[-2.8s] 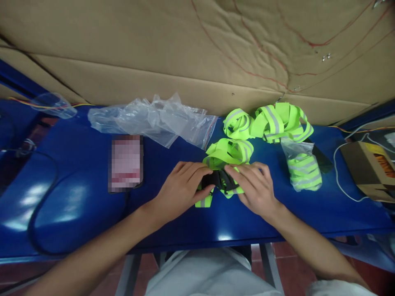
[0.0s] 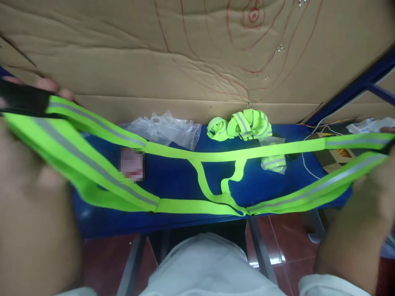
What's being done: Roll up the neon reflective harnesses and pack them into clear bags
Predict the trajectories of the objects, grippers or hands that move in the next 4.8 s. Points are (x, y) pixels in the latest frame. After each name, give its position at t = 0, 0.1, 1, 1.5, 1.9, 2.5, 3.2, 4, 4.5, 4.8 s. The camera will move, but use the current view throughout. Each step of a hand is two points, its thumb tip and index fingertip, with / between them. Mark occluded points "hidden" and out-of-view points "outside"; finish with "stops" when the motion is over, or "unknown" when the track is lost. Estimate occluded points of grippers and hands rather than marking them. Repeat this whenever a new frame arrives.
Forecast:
neon reflective harness: hidden (214, 176) (216, 178) (215, 181) (216, 177) (208, 172) (209, 171) (215, 162) (213, 167) (200, 162)

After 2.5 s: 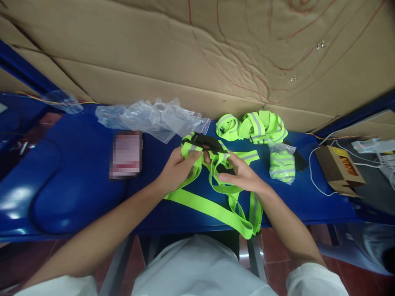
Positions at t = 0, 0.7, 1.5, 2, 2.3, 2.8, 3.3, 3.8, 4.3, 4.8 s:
neon reflective harness: (219, 177) (220, 176) (239, 172) (230, 175) (232, 175) (230, 174) (231, 179) (227, 187) (215, 191) (218, 188)
left hand: (205, 149)/(205, 161) (227, 173)/(224, 161) (260, 186)/(258, 164) (240, 187)/(242, 168) (252, 148)/(260, 133) (240, 162)/(243, 136) (253, 189)/(251, 173) (235, 195)/(234, 194) (229, 188)/(230, 184) (231, 200)/(233, 195)
right hand: (216, 176)/(213, 148) (219, 161)/(215, 168) (252, 119)/(248, 139) (235, 141)/(232, 139) (238, 152)/(231, 100) (236, 123)/(222, 115) (232, 134)/(223, 129) (224, 157)/(223, 153) (212, 172)/(213, 167) (225, 159)/(224, 167)

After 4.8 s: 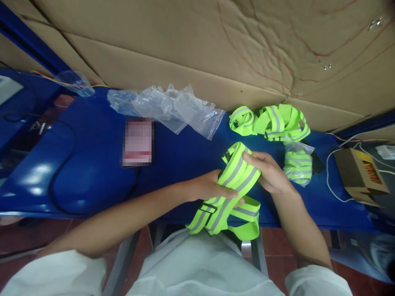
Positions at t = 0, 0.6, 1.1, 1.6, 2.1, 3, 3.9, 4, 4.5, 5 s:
neon reflective harness: (231, 185) (223, 195) (227, 188) (227, 185) (222, 194) (231, 172) (232, 173) (232, 174) (232, 174) (253, 153)
left hand: (246, 199)/(246, 192) (239, 190)/(234, 199) (241, 204)/(246, 198) (241, 193)/(237, 197) (240, 188)/(236, 192) (234, 156)/(234, 156) (240, 169)/(239, 167) (239, 173)/(239, 171) (240, 187)/(241, 183) (236, 165)/(235, 157)
right hand: (242, 155)/(239, 163) (224, 181)/(220, 158) (233, 164)/(232, 153) (245, 149)/(237, 151) (224, 181)/(224, 149) (250, 154)/(252, 139) (236, 166)/(245, 144) (235, 169)/(243, 146) (235, 164)/(245, 145) (262, 146)/(277, 131)

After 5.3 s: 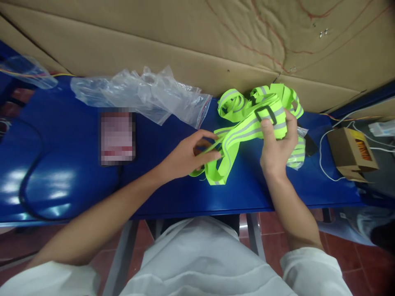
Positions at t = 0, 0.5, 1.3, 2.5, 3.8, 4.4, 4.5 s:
neon reflective harness: (247, 134) (247, 133) (221, 160) (212, 167) (227, 139) (229, 139) (221, 143)
left hand: (223, 154)/(216, 142) (210, 176)/(219, 159) (236, 177)/(237, 177) (228, 181)/(226, 175) (212, 140)/(214, 138) (222, 164)/(206, 119) (223, 169)/(211, 118)
right hand: (265, 120)/(275, 110) (268, 122)/(271, 109) (234, 138)/(233, 132) (211, 168)/(210, 137) (236, 127)/(237, 129) (232, 138)/(238, 117) (224, 153)/(228, 124)

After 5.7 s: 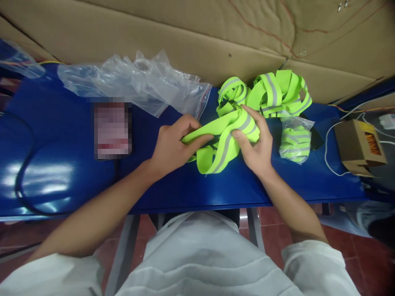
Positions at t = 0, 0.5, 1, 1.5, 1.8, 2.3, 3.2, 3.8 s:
neon reflective harness: (227, 137) (238, 122) (221, 136) (223, 145) (225, 147) (224, 148) (226, 155) (218, 141)
left hand: (214, 138)/(198, 138) (203, 132)/(201, 130) (222, 160)/(215, 108) (233, 165)/(232, 152) (232, 168)/(229, 158) (227, 176)/(231, 165) (221, 160)/(215, 120) (226, 156)/(215, 135)
right hand: (234, 134)/(240, 107) (253, 116)/(256, 105) (222, 152)/(223, 119) (222, 159)/(224, 122) (231, 133)/(230, 132) (233, 123)/(223, 128) (225, 130)/(214, 146) (241, 119)/(220, 123)

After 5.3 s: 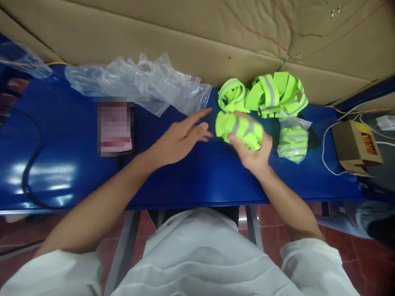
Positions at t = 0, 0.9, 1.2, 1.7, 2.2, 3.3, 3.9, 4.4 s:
neon reflective harness: (239, 131) (238, 127) (235, 130) (228, 140) (224, 136) (218, 142) (188, 131) (177, 139)
clear plastic zip bag: (188, 93) (195, 113) (191, 123) (185, 136) (181, 136) (183, 139) (183, 137) (187, 143)
left hand: (208, 125)/(212, 111) (218, 141)/(221, 91) (217, 150)/(225, 110) (220, 159)/(224, 120) (219, 156)/(235, 122) (226, 150)/(240, 119) (217, 146)/(228, 120) (225, 165)/(244, 125)
right hand: (228, 138)/(232, 115) (244, 115)/(232, 112) (233, 125)/(230, 118) (220, 135)/(227, 135) (226, 126)/(227, 122) (214, 143)/(208, 132) (208, 146)/(214, 141) (212, 156)/(200, 146)

